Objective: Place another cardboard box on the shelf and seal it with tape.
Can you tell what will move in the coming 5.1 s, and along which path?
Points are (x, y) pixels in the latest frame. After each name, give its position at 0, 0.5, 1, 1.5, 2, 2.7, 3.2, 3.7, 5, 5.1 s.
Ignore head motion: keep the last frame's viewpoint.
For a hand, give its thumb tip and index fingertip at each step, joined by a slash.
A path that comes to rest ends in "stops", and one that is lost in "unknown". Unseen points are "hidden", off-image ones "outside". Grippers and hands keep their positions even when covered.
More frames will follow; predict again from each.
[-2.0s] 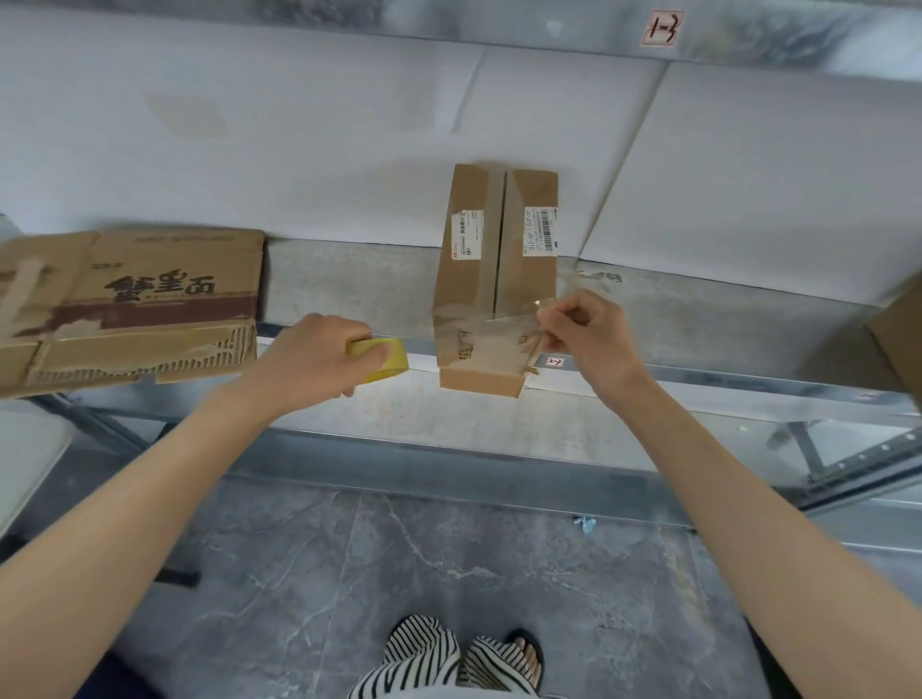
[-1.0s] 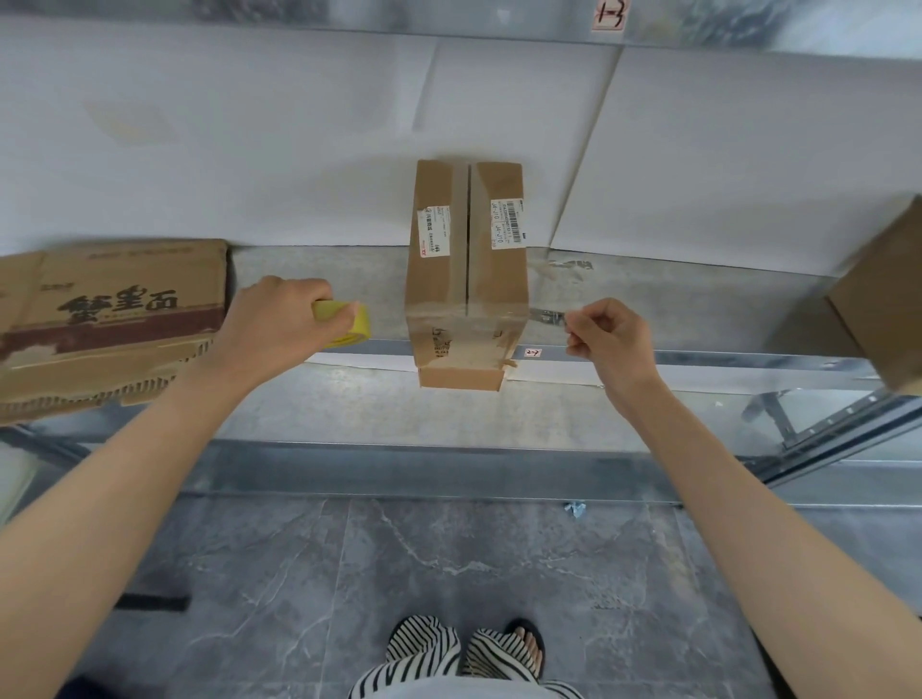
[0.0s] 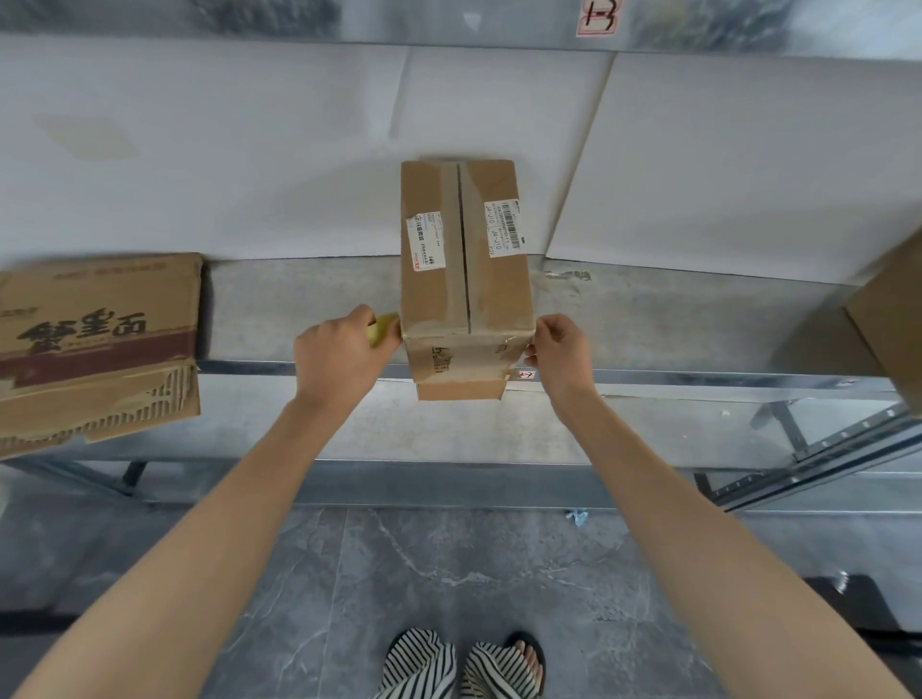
small cardboard box with white labels: (464, 277) (469, 273) (408, 283) (415, 273) (411, 273) (416, 268) stops
yellow tape roll: (380, 331) (387, 335) (388, 348) (445, 334) (466, 350) (464, 368) stops
black thread snips: (550, 334) (550, 334) (550, 334) (550, 334) (550, 334) (550, 334) (573, 331) (575, 295) (572, 331) (573, 331)
left hand: (400, 320)/(363, 342) (406, 332)/(374, 352) (404, 334)/(381, 366) (438, 328)/(440, 345) (475, 337)/(469, 355) (466, 326)/(479, 328) (468, 333)/(488, 332) (472, 334)/(488, 330) (485, 329)/(490, 333) (477, 330)/(490, 339)
right hand: (534, 325)/(526, 332) (528, 277)/(524, 284) (471, 228)/(472, 228) (438, 291)/(463, 231) (449, 283)/(452, 225) (556, 294)/(558, 276) (586, 334)/(591, 328) (589, 298)/(587, 305) (573, 332)/(580, 326) (556, 310)/(567, 292)

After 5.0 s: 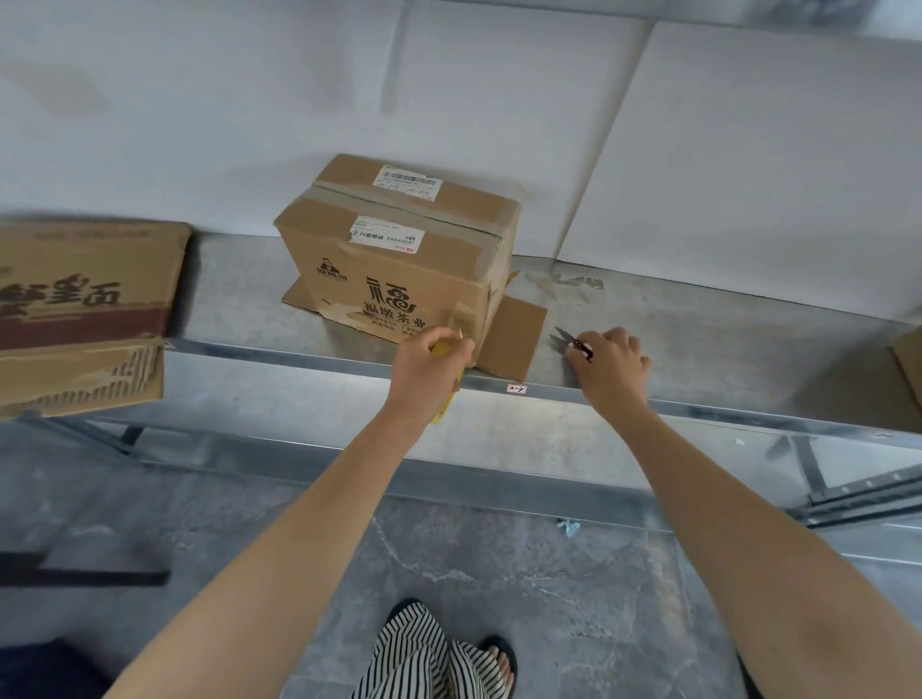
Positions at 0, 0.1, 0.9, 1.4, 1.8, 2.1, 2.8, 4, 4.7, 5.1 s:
small cardboard box with white labels: (403, 259) (403, 259) (402, 260) (401, 260) (405, 260) (402, 259) (414, 262) (429, 271) stops
yellow tape roll: (445, 378) (444, 378) (394, 346) (278, 315) (234, 313) stops
left hand: (470, 340)/(473, 345) (460, 340)/(473, 352) (411, 339)/(427, 356) (302, 339)/(301, 297) (260, 340)/(259, 300) (303, 312)/(295, 290) (448, 305)/(453, 313) (492, 289)/(444, 261) (487, 264)/(452, 257) (484, 259)/(451, 256)
right hand: (574, 347)/(584, 340) (556, 322)/(573, 303) (458, 250)/(466, 218) (448, 241)/(469, 204) (449, 243)/(474, 197) (449, 243)/(476, 197) (463, 243)/(478, 211) (510, 251)/(490, 210) (510, 234)/(491, 211) (510, 228)/(510, 206)

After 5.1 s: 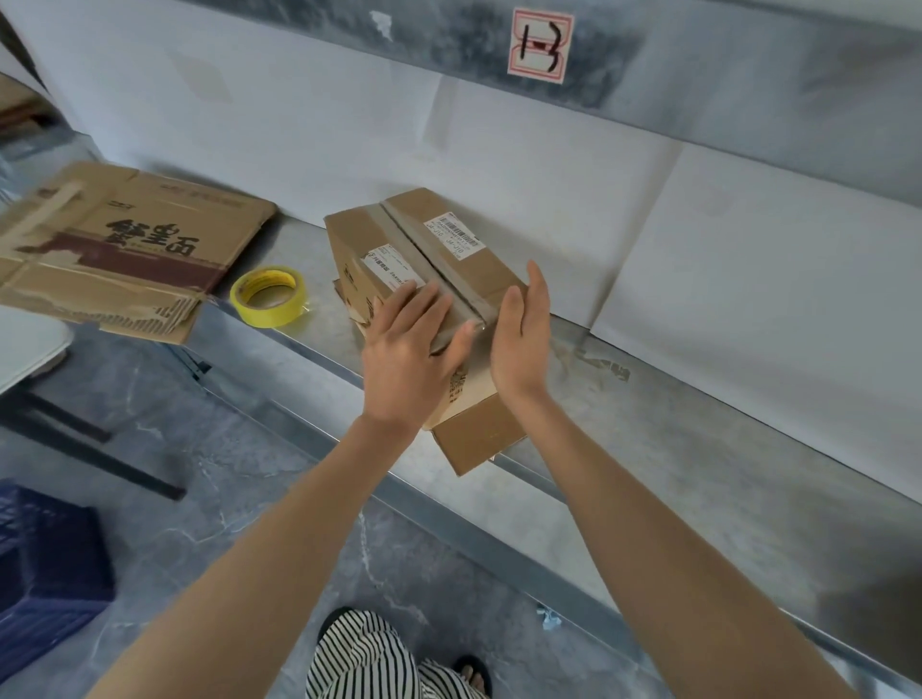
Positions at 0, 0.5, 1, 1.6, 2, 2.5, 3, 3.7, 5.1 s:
small cardboard box with white labels: (429, 303) (427, 308) (432, 312) (459, 316) (454, 314) (429, 296) (467, 362) (461, 339) (443, 324)
yellow tape roll: (268, 297) (268, 297) (268, 297) (268, 297) (268, 297) (268, 297) (268, 297) (268, 297) (291, 284)
black thread snips: (574, 442) (582, 439) (590, 435) (674, 462) stops
left hand: (463, 313)/(439, 300) (461, 310)/(436, 298) (473, 317)/(447, 307) (466, 321)/(479, 300) (392, 262)/(363, 232) (356, 252)/(318, 184) (419, 383)/(385, 264) (388, 375)/(396, 302) (272, 296)/(293, 288)
right hand: (514, 290)/(529, 267) (542, 297)/(541, 283) (598, 440)/(603, 433) (600, 355)/(608, 338) (499, 339)/(548, 313) (450, 380)/(506, 343) (497, 337)/(610, 262) (469, 388)/(526, 323) (399, 266)/(434, 228)

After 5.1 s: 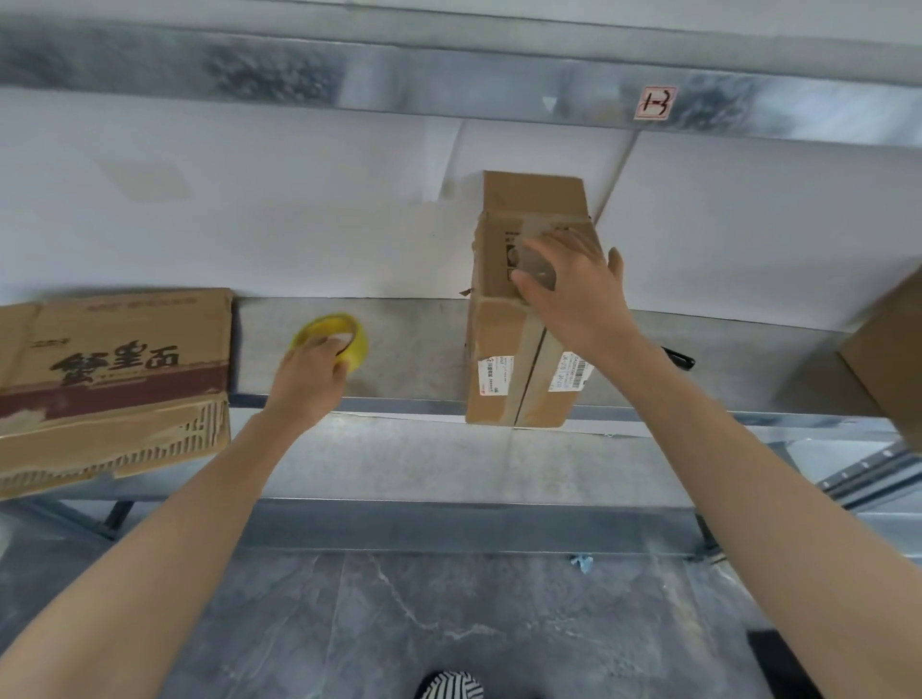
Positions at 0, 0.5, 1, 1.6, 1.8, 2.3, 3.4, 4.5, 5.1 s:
small cardboard box with white labels: (527, 310) (537, 313) (537, 313) (537, 313) (537, 313) (537, 313) (537, 313) (537, 313) (547, 301)
yellow tape roll: (330, 344) (442, 251) (493, 246) (498, 249) (498, 245) (492, 266) (425, 290) (395, 306) (454, 325)
left hand: (335, 356)/(342, 344) (448, 282)/(456, 261) (503, 281)/(508, 262) (510, 283)/(517, 268) (516, 275)/(518, 260) (510, 245)/(470, 283) (447, 259)/(397, 289) (407, 284)/(372, 304) (463, 316)/(445, 341)
right hand: (520, 268)/(523, 236) (480, 271)/(476, 223) (547, 242)/(534, 213) (558, 245)/(560, 242) (565, 227)/(582, 234) (624, 211)/(646, 219) (655, 247)/(664, 256) (684, 298)/(694, 306) (602, 322)/(603, 322)

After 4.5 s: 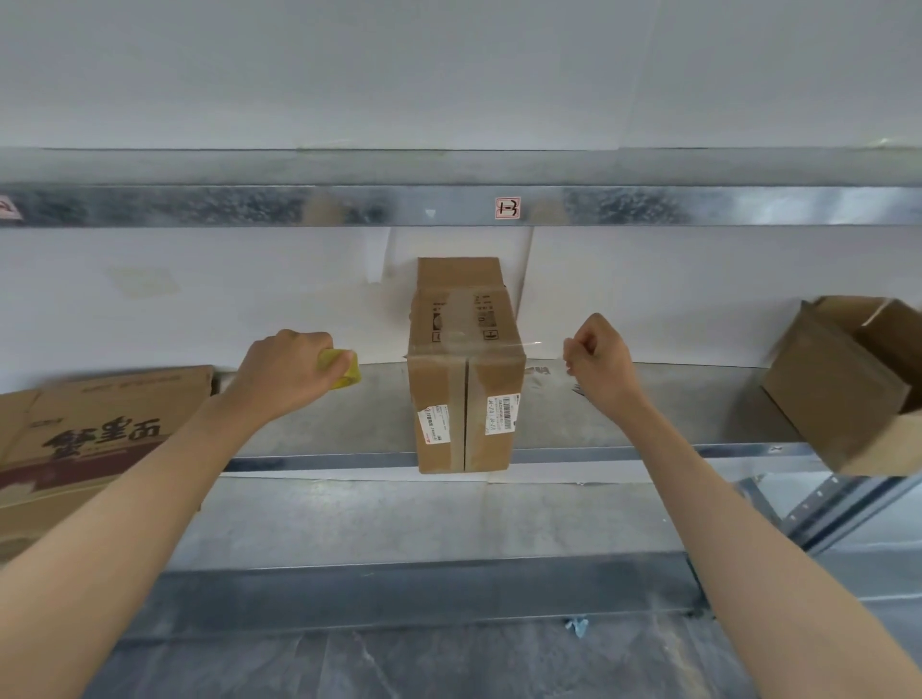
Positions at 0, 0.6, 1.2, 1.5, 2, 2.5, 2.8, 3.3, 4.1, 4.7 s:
small cardboard box with white labels: (465, 366) (468, 356) (481, 350) (481, 350) (481, 350) (477, 363) (470, 364) (463, 362) (463, 362) (472, 365)
yellow tape roll: (337, 368) (394, 381) (382, 393) (384, 393) (400, 382) (426, 392) (418, 399) (405, 426) (403, 427) (410, 402)
black thread snips: (595, 389) (595, 389) (596, 392) (587, 394) (552, 310) (440, 319) (448, 322) (455, 413) (459, 431) (487, 302)
left hand: (343, 349)/(316, 367) (399, 372)/(384, 395) (391, 380)/(383, 398) (399, 380)/(386, 397) (412, 372)/(399, 395) (430, 398)/(434, 402) (428, 399)/(437, 385) (429, 407)/(435, 411) (428, 407)/(430, 416) (434, 405)/(427, 417)
right hand: (575, 345)/(580, 351) (523, 370)/(522, 370) (595, 404)/(604, 382) (600, 406)/(606, 403) (562, 325)/(557, 324) (440, 338)/(468, 329) (447, 341)/(467, 320) (443, 408)/(462, 434) (453, 425)/(460, 456) (483, 322)/(510, 318)

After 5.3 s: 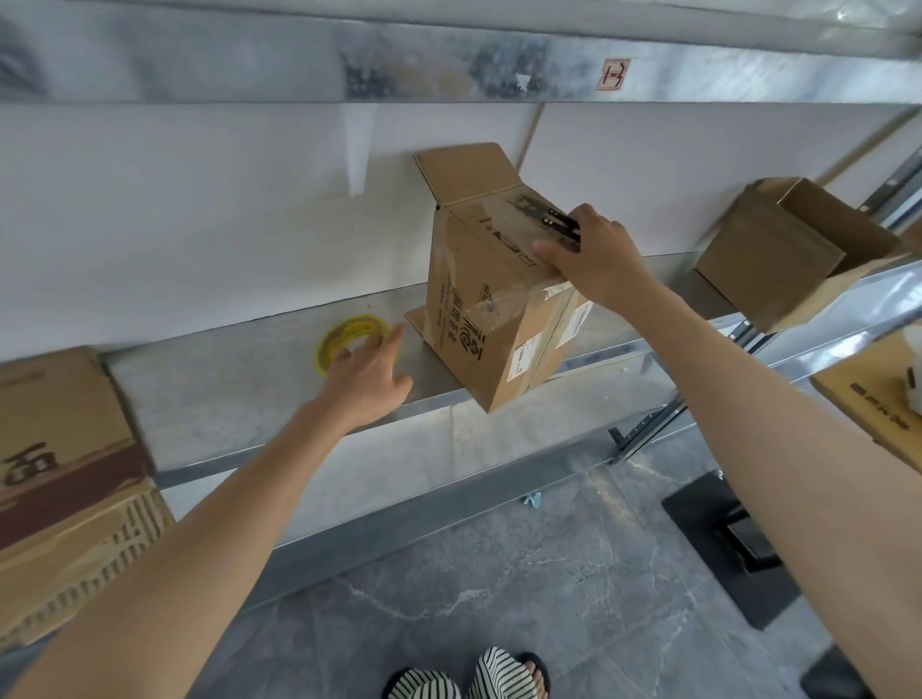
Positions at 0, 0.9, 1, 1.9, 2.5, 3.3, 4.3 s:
small cardboard box with white labels: (504, 285) (513, 288) (516, 287) (530, 280) (517, 276) (527, 276) (528, 277)
yellow tape roll: (353, 346) (343, 381) stops
black thread snips: (552, 219) (568, 223) (573, 227) (614, 209) (576, 303) (600, 321) (600, 321)
left hand: (397, 368)/(399, 318) (481, 292)/(492, 312) (478, 299)/(485, 312) (489, 272)/(466, 245) (510, 260)/(486, 223) (520, 261)/(521, 230) (563, 246)/(515, 248)
right hand: (535, 239)/(565, 231) (536, 243)/(558, 227) (538, 245)/(556, 222) (579, 209)/(566, 213) (571, 306)/(573, 310) (597, 214)/(568, 205) (594, 224)/(556, 237)

